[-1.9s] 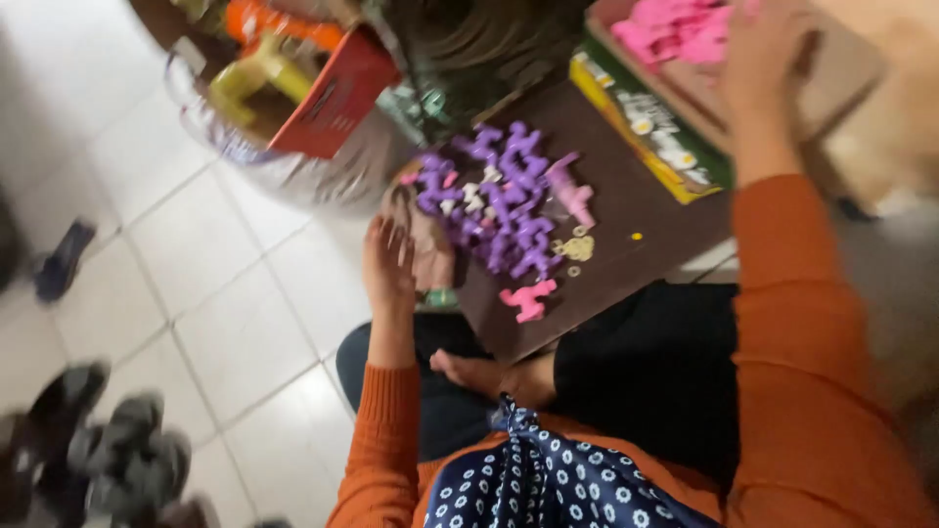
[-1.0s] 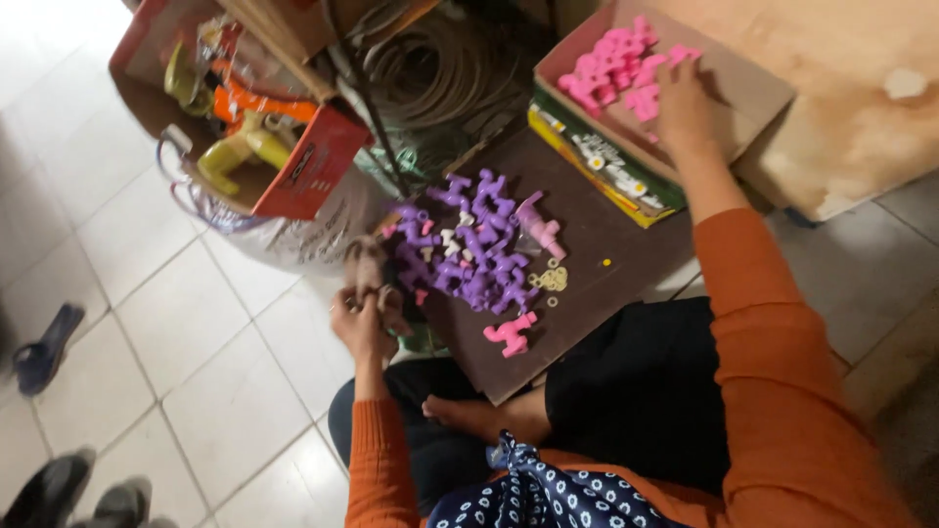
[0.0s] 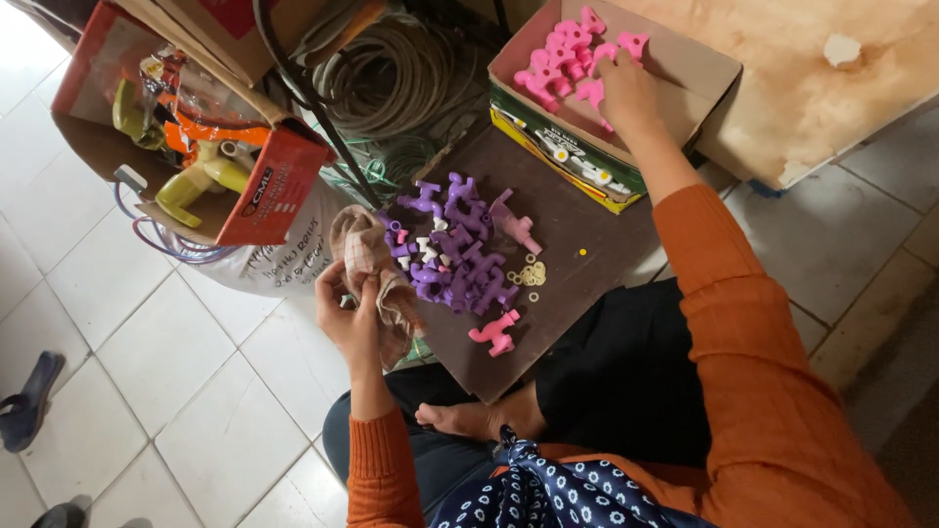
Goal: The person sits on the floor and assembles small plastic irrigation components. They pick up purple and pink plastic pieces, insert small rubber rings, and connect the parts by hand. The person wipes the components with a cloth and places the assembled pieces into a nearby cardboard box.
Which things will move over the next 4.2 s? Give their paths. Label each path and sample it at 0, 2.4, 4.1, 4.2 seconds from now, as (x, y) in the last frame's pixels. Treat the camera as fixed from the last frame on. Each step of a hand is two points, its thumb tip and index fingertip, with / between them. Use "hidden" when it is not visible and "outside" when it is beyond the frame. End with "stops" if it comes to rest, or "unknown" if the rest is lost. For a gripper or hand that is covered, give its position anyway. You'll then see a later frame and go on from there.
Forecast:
left hand: (371, 276)/(348, 265) (455, 276)/(453, 262) (438, 283)/(441, 273) (450, 283)/(450, 271)
right hand: (612, 101)/(600, 75) outside unknown

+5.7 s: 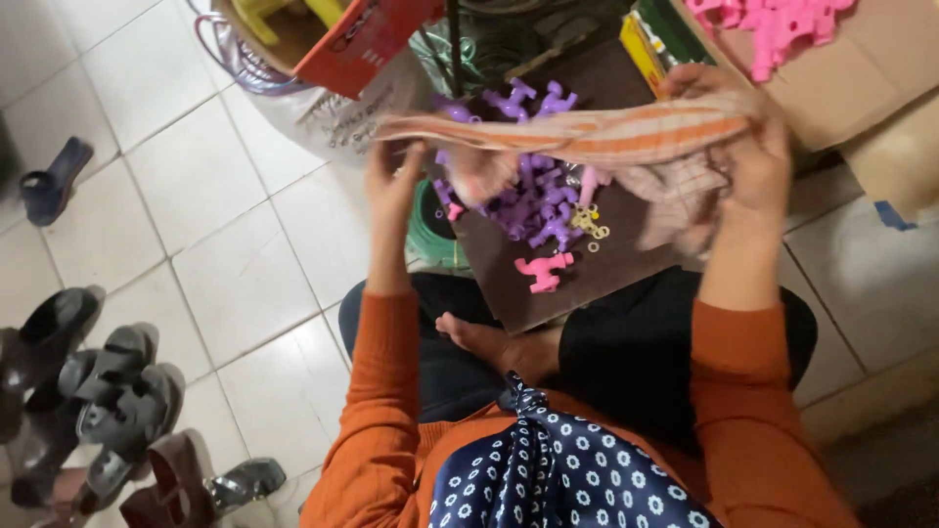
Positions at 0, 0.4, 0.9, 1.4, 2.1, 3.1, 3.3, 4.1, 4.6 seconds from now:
beige cloth with orange stripes: (616, 144) (726, 149) (658, 194) (512, 170) (535, 175) (546, 169) (567, 161) (628, 177) (501, 197)
pink plastic tap body: (544, 270) (544, 270) (543, 257) (514, 229) (513, 224) (525, 197) (531, 197) (546, 193) (461, 215)
left hand: (424, 149)/(408, 133) (494, 217)/(489, 205) (549, 277)/(536, 249) (536, 246)/(510, 206) (519, 226)/(511, 222) (537, 185)/(553, 188) (549, 193)/(552, 188) (555, 217)/(555, 195) (499, 221)/(491, 202)
right hand: (750, 115)/(697, 83) (729, 143)/(827, 99) (662, 185)/(725, 137) (509, 207)/(511, 161) (534, 215)/(536, 188) (562, 188)/(574, 176) (588, 187)/(599, 168) (670, 166)/(670, 155) (532, 216)/(538, 187)

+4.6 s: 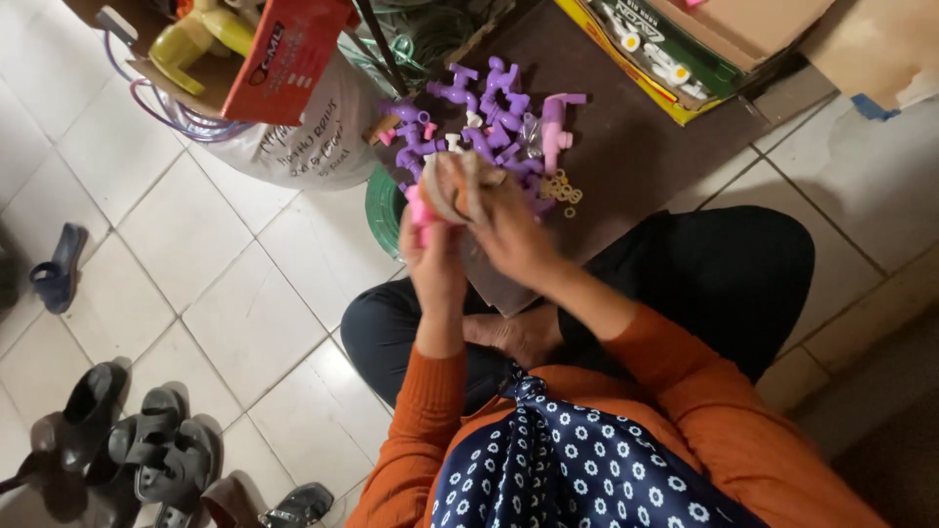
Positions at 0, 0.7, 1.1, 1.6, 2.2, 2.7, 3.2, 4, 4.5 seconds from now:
beige cloth with orange stripes: (458, 186) (489, 244) stops
pink plastic tap body: (423, 213) (436, 242) (464, 248) (478, 255) (498, 277) (478, 294) (469, 304) (415, 307) (437, 309)
small pink tap handle: hidden hidden hidden hidden hidden hidden hidden (441, 193) (396, 291)
small yellowish rubber ring: hidden hidden (575, 187) (529, 202) (482, 249) hidden hidden (399, 282) hidden
left hand: (447, 212)/(434, 195) (452, 245)/(433, 228) (479, 252)/(441, 225) (483, 250)/(468, 239) (480, 258)/(485, 239) (477, 283)/(477, 256) (462, 290)/(465, 267) (395, 291)/(401, 270) (438, 277)/(444, 251)
right hand: (471, 199)/(468, 170) (573, 193)/(577, 180) (578, 193)/(581, 184) (530, 208)/(528, 191) (484, 248)/(488, 236) (477, 264)/(484, 252) (466, 277)/(467, 253) (440, 206)/(436, 192) (399, 297)/(386, 284)

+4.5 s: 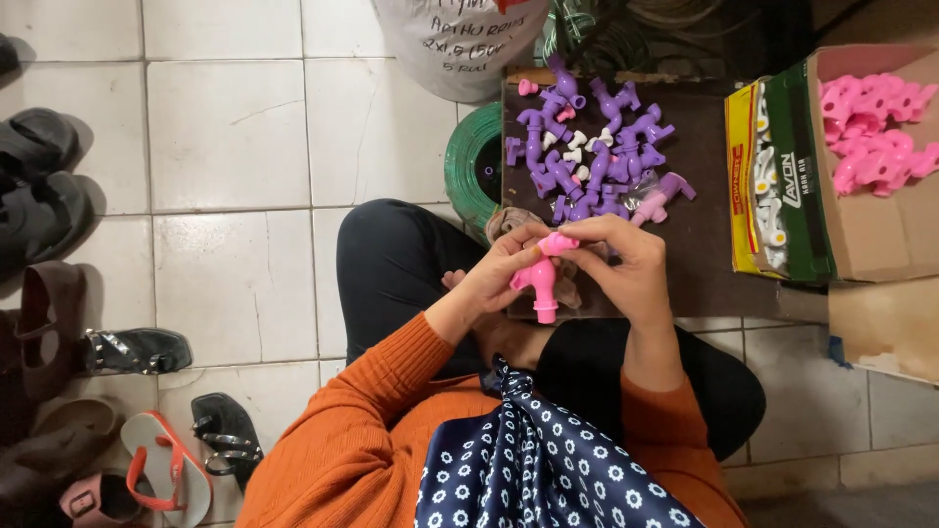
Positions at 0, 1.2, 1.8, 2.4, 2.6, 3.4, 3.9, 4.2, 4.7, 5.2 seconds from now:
pink plastic tap body: (540, 279) (555, 286) (558, 286) (557, 283) (558, 280) (556, 263) (575, 260) (577, 240) (894, 180) (937, 149)
small pink tap handle: (558, 243) (580, 260) (585, 259) (581, 260) (578, 250) (579, 258) (584, 238) (579, 218) hidden hidden
left hand: (539, 248)/(553, 230) (561, 254)/(570, 242) (558, 260)/(566, 249) (560, 258)/(564, 246) (561, 256)/(560, 238) (567, 271)/(555, 254) (567, 249)/(560, 215) (563, 219)/(564, 217) (590, 224)/(590, 202) (546, 217)/(542, 203)
right hand: (552, 250)/(558, 232) (566, 268)/(566, 244) (569, 269)/(573, 244) (568, 267)/(572, 241) (567, 258)/(573, 238) (573, 261)/(579, 245) (573, 249)/(599, 210) (564, 272)/(563, 259) (869, 192)/(893, 198) (864, 154)/(886, 158)

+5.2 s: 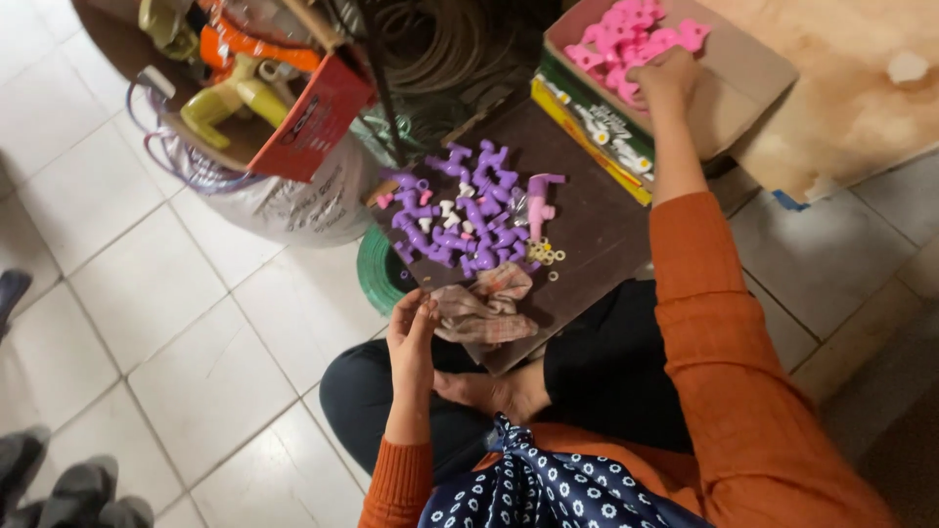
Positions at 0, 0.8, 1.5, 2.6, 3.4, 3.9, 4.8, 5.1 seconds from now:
beige cloth with orange stripes: (486, 305) (492, 303) (538, 303) (531, 320) (525, 321) (530, 324) (527, 318) (524, 316)
pale pink and lilac tap: (540, 202) (540, 202) (567, 191) (244, 125) hidden hidden hidden hidden
purple plastic tap body: hidden hidden hidden hidden hidden hidden (466, 283) (442, 290)
left hand: (427, 306)/(422, 294) (507, 337)/(495, 285) (540, 340)/(544, 323) (528, 352)/(523, 308) (428, 198)/(421, 176) (432, 191)/(428, 176) (435, 285)/(440, 278) (413, 296)/(416, 288)
right hand: (633, 79)/(647, 72) (601, 121)/(600, 119) (570, 214)/(583, 194) (245, 104)/(240, 92) (518, 317)/(513, 305) (540, 279)/(540, 265) (524, 322)/(527, 305) (539, 302)/(531, 292)

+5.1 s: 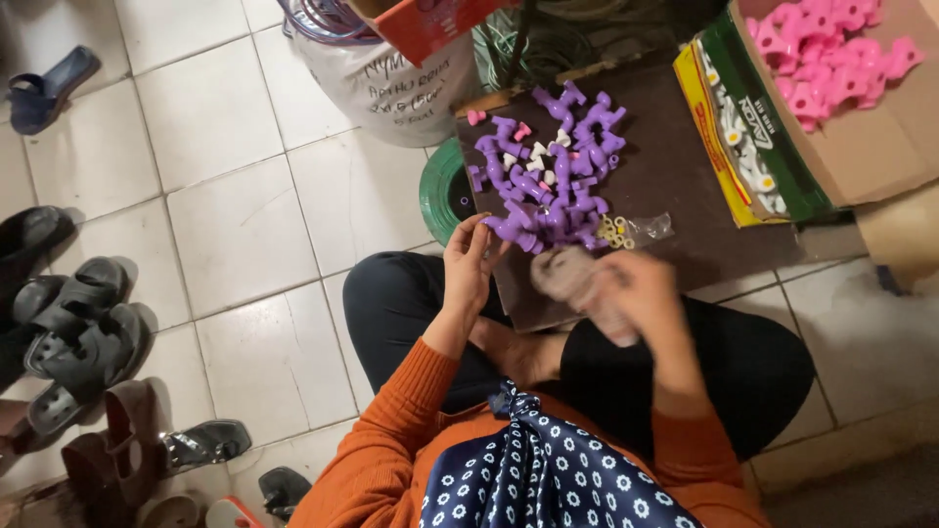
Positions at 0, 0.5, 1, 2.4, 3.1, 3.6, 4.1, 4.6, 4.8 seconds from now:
beige cloth with orange stripes: (584, 286) (557, 266) (584, 261) (546, 276) (639, 267) (681, 272) (531, 266) (531, 246) (520, 246)
purple plastic tap body: (512, 229) (523, 252) (495, 228) (493, 253) (565, 278) (558, 278) (518, 294) (457, 251) (442, 245)
left hand: (482, 224)/(485, 217) (536, 246)/(533, 235) (476, 223)/(471, 206) (446, 218)/(438, 204) (554, 291)/(543, 238) (559, 293)/(553, 265) (518, 300)/(503, 272) (462, 239)/(463, 232) (443, 242)/(423, 233)
right hand: (603, 279)/(599, 266) (556, 219)/(554, 216) (610, 249)/(625, 234) (565, 279)/(553, 251) (651, 247)/(665, 233) (642, 270)/(659, 242) (551, 247)/(554, 225) (541, 279)/(551, 258) (538, 278)/(541, 259)

